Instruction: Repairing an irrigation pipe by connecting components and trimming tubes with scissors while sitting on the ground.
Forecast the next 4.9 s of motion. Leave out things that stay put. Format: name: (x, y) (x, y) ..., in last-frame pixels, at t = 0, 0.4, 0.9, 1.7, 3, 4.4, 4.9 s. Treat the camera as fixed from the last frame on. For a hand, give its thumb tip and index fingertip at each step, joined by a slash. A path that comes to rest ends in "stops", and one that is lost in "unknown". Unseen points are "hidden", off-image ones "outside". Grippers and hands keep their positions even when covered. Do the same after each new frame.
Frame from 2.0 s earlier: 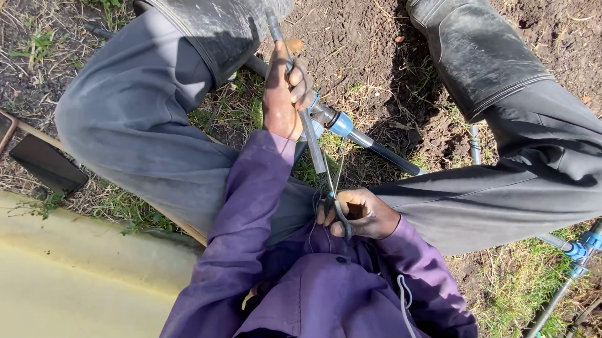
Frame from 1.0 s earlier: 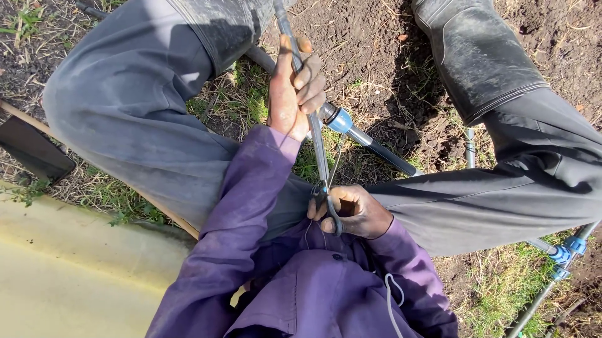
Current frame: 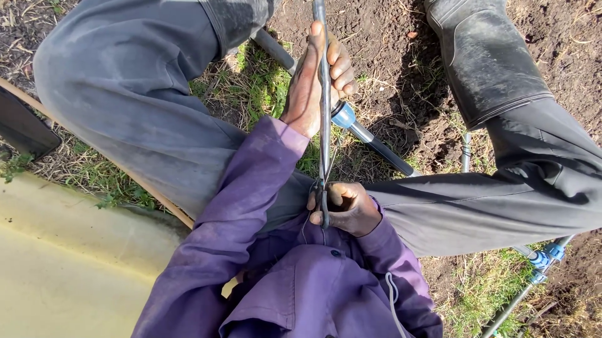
short dark gray tube: (325, 83) (322, 83) (327, 84) (328, 90) (301, 100) (307, 104) (309, 99)
metal scissors: (323, 184) (323, 182) (323, 188) (326, 190) (319, 190) stops
left hand: (307, 31)/(328, 61) (304, 31)/(327, 60) (312, 41)/(333, 69) (308, 45)/(333, 77) (272, 23)/(295, 42) (286, 31)/(308, 54) (283, 28)/(308, 53)
right hand: (313, 220)/(347, 206) (314, 211)/(353, 205) (314, 223)/(345, 205) (317, 227)/(347, 202) (315, 224)/(337, 203) (314, 231)/(335, 202) (311, 222)/(341, 207)

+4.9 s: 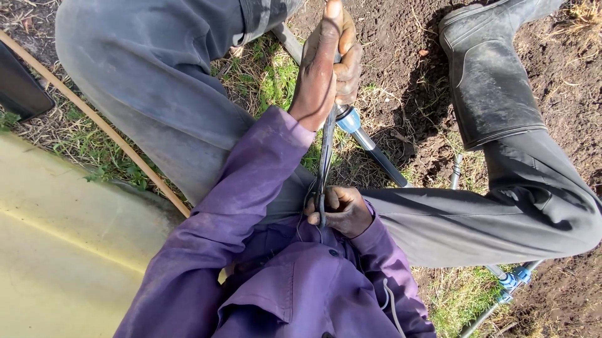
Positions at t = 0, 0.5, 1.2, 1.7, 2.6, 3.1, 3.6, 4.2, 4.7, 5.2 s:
short dark gray tube: (334, 94) (326, 89) (351, 89) (315, 61) (324, 66) (345, 80) (344, 78) (346, 82) (342, 84) (339, 89)
metal scissors: (320, 190) (320, 185) (336, 184) (334, 196) (336, 194) (335, 177) (330, 178) (322, 190) (323, 184) (320, 188)
left hand: (324, 19)/(340, 49) (315, 15)/(331, 45) (342, 40)/(367, 68) (296, 11)/(332, 16) (311, 23)/(336, 22) (350, 36)/(365, 49) (348, 36)/(366, 50) (356, 19)/(373, 39) (356, 17)/(372, 37) (356, 24)/(370, 45)
right hand: (310, 220)/(341, 209) (314, 216)/(346, 213) (336, 216)/(322, 187) (319, 233)/(338, 216) (326, 228)/(355, 211) (324, 212)/(350, 197) (325, 211)/(355, 211) (309, 225)/(341, 208) (315, 213)/(351, 210) (305, 221)/(318, 203)

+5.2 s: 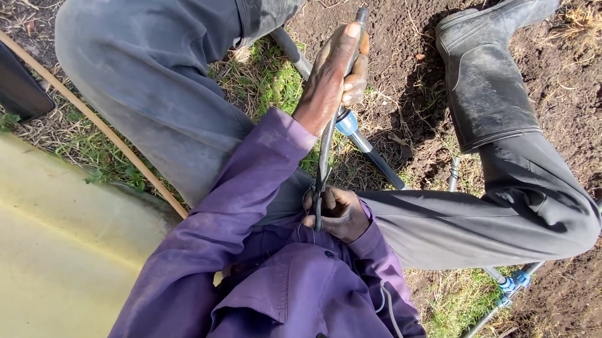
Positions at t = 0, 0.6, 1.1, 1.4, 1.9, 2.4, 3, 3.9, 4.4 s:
short dark gray tube: (337, 96) (336, 98) (341, 101) (333, 97) (347, 106) (347, 96) (337, 102) (340, 104) (362, 97)
metal scissors: (318, 192) (318, 189) (316, 192) (314, 190) (317, 197) (316, 192) (315, 189) (316, 191) (336, 176)
left hand: (352, 34)/(366, 54) (352, 35)/(364, 56) (358, 42)/(369, 64) (359, 50)/(369, 69) (365, 55)/(372, 75) (352, 46)/(358, 59) (335, 38)/(348, 65) (347, 43)/(357, 70) (362, 117)/(358, 117)
right hand: (304, 225)/(316, 208) (308, 218)/(343, 214) (304, 225)/(320, 210) (304, 222)/(333, 208) (304, 228)/(336, 210) (305, 217)/(340, 208) (305, 214)/(341, 216) (305, 216)/(342, 219) (323, 196)/(344, 200)

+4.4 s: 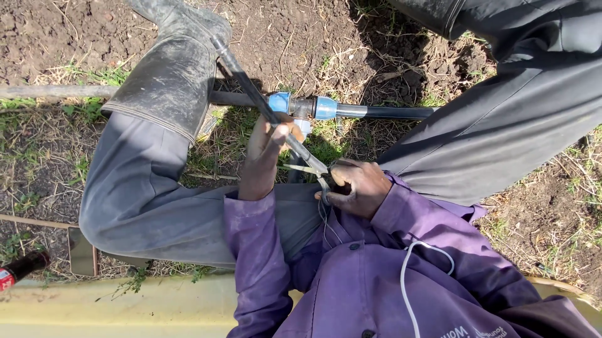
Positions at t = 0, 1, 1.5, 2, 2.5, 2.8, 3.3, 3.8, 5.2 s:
short dark gray tube: (266, 111) (259, 143) (251, 152) (243, 174) (231, 178) (223, 176) (201, 188) (197, 180) (291, 149)
metal scissors: (318, 175) (336, 141) (337, 148) (323, 150) (295, 149) (271, 146) (231, 155) (204, 127) (346, 188)
left hand: (276, 128)/(285, 121) (303, 158)/(289, 147) (308, 162)/(296, 150) (295, 177)/(283, 166) (279, 177)/(268, 162) (266, 172)/(272, 168) (236, 198)/(238, 197) (199, 185)/(208, 166) (280, 157)/(300, 164)
right hand: (319, 200)/(342, 185) (329, 165)/(355, 161) (327, 164)/(339, 160) (313, 165)/(327, 159) (286, 172)/(301, 163) (269, 169)/(282, 159) (232, 194)/(231, 157) (214, 163)/(226, 141) (362, 232)/(363, 211)

